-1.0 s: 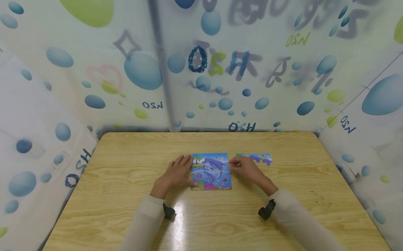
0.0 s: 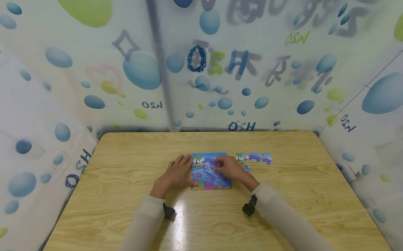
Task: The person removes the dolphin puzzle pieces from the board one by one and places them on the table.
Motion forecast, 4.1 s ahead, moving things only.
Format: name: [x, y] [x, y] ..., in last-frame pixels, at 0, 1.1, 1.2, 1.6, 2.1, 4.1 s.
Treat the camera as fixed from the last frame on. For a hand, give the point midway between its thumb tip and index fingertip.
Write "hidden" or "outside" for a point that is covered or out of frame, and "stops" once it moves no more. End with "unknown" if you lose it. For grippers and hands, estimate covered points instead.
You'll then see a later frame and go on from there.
blue-purple dolphin body puzzle piece: [212, 170] [211, 169] [212, 168] [224, 169] [236, 169] [257, 171]
right hand: [210, 167] [210, 165] [211, 165] [223, 165] [235, 164] [256, 166]

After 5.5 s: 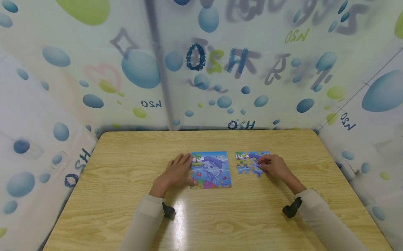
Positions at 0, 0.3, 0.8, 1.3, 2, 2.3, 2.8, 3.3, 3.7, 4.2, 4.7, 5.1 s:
blue sea edge puzzle piece: [224, 169] [224, 169] [224, 169] [224, 169] [224, 169] [224, 168] [222, 167] [231, 165] [249, 163] [264, 163] [271, 165] [270, 166]
right hand: [256, 165] [254, 162] [240, 163] [224, 168] [218, 169] [218, 169] [220, 166] [232, 160] [249, 158] [265, 162] [272, 163] [272, 163]

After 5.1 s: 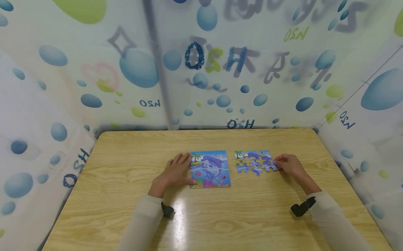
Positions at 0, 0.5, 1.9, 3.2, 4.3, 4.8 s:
right hand: [271, 163] [269, 164] [255, 165] [205, 172] [199, 176] [203, 173]

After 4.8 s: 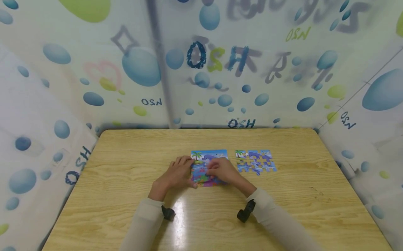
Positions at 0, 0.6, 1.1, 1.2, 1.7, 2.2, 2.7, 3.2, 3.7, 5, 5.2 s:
corner puzzle piece with red fish and green coral: [202, 176] [228, 176] [242, 178] [244, 178] stops
right hand: [204, 172] [228, 174] [242, 174] [244, 174] [246, 175] [246, 176] [246, 176] [246, 174] [239, 174] [210, 175] [209, 177]

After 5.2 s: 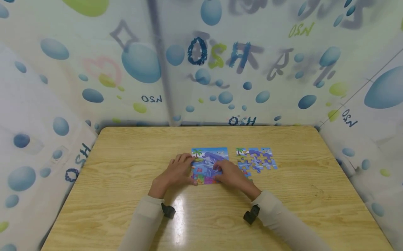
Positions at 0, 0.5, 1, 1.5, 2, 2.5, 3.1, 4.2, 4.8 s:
blue puzzle piece with pink coral: [211, 178] [211, 178] [211, 178] [211, 177] [212, 176] [213, 173] [223, 171] [243, 172] [254, 174]
right hand: [210, 175] [210, 175] [211, 173] [212, 172] [212, 172] [214, 168] [225, 167] [245, 168] [256, 170]

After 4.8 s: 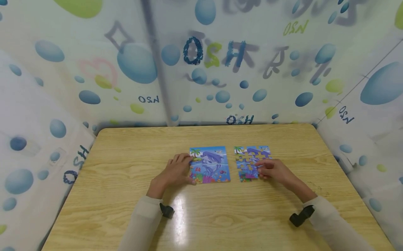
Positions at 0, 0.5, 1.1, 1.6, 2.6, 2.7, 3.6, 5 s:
blue puzzle piece with pink coral: [252, 172] [259, 174] stops
right hand: [254, 168] [261, 171] [261, 173] [261, 174] [255, 171] [252, 170] [227, 167] [218, 171]

